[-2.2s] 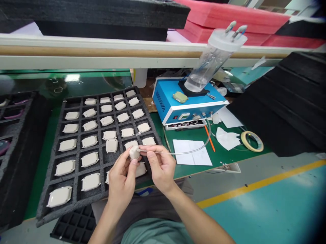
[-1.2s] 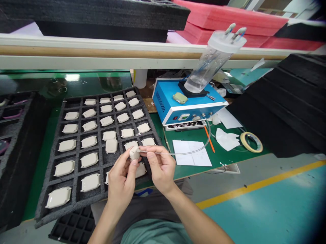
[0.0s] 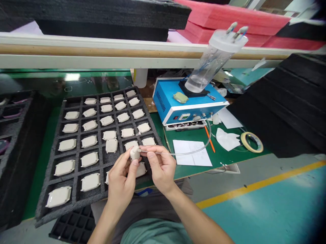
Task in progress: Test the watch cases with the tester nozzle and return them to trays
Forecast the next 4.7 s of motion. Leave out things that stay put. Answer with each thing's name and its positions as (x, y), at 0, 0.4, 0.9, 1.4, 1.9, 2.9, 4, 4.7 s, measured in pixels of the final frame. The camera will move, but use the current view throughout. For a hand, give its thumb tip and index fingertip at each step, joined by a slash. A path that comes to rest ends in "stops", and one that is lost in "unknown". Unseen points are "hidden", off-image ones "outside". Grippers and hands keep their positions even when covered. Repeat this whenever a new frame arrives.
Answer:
beige watch case: (135, 153) (135, 153) (135, 153) (135, 154) (135, 153) (136, 153) (126, 157) (121, 162)
orange stick: (210, 139) (210, 139) (210, 139) (210, 139) (210, 139) (210, 139) (210, 136) (218, 147)
left hand: (136, 160)/(136, 148) (137, 160)/(136, 148) (137, 160)/(136, 148) (137, 162)/(137, 148) (137, 161)/(136, 148) (137, 160)/(136, 148) (138, 159)/(128, 149) (114, 164)/(122, 150)
right hand: (149, 153)/(146, 151) (149, 153)/(146, 151) (149, 153)/(146, 151) (149, 155)/(146, 153) (150, 154)/(146, 152) (149, 153)/(146, 151) (211, 140)/(212, 143) (218, 151)/(216, 146)

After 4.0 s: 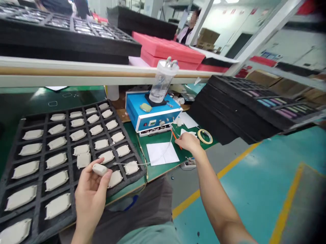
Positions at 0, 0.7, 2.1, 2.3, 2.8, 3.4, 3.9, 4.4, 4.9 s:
beige watch case: (100, 169) (96, 174) (96, 178) (97, 178) (99, 139) (141, 124) (162, 116) stops
beige watch case: (84, 160) (84, 160) (84, 160) (84, 160) hidden hidden hidden (88, 168) (83, 175)
orange stick: (176, 138) (177, 147) (126, 156) (127, 156) (131, 188) (183, 148) (176, 146) (177, 149) (177, 149)
left hand: (111, 169)/(102, 161) (86, 178)/(96, 163) (90, 177)/(101, 166) (90, 176)/(101, 165) (98, 144)/(102, 130) (164, 111)/(164, 109) (128, 153)/(127, 144) (88, 171)/(86, 166) (79, 177)/(81, 169)
right hand: (179, 142)/(180, 144) (179, 149)/(178, 146) (110, 164)/(112, 164) (109, 165)/(111, 165) (131, 203)/(124, 193) (187, 155)/(185, 156) (181, 150)/(182, 145) (114, 148)/(116, 148) (90, 169)/(101, 167)

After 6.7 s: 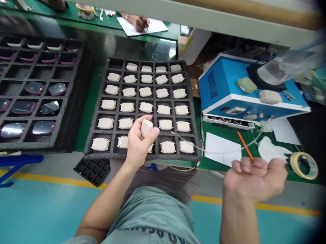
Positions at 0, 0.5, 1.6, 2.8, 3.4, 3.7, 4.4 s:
beige watch case: (147, 128) hidden (172, 122) (171, 122) (171, 121) stops
tester nozzle on clear tube: (177, 136) (177, 125) (177, 129) (177, 129) (172, 129) (171, 127) (170, 126)
right hand: (265, 156)/(261, 165) (200, 134)/(198, 130) (190, 126)/(190, 124) (189, 125)/(189, 124) (189, 124)/(188, 122) stops

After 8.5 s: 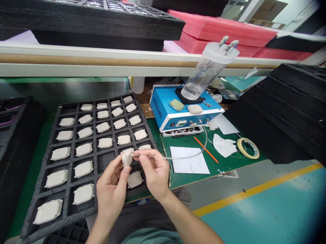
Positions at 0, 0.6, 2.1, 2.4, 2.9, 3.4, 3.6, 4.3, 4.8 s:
beige watch case: (127, 157) (128, 157) (107, 166) stops
beige watch case: hidden hidden hidden hidden hidden (111, 164) (130, 159) stops
tester nozzle on clear tube: (141, 156) (141, 156) (135, 168) (139, 163) (144, 154) (151, 154) (147, 159) (145, 159) (145, 158)
left hand: (130, 165)/(126, 154) (130, 165)/(125, 154) outside unknown
right hand: (141, 157)/(139, 155) (141, 156)/(138, 155) (134, 168)/(142, 164) (137, 162)/(142, 159) (143, 152)/(135, 149) (151, 153)/(143, 149) (152, 155)/(149, 153) (150, 161)/(147, 158) (150, 160)/(148, 157)

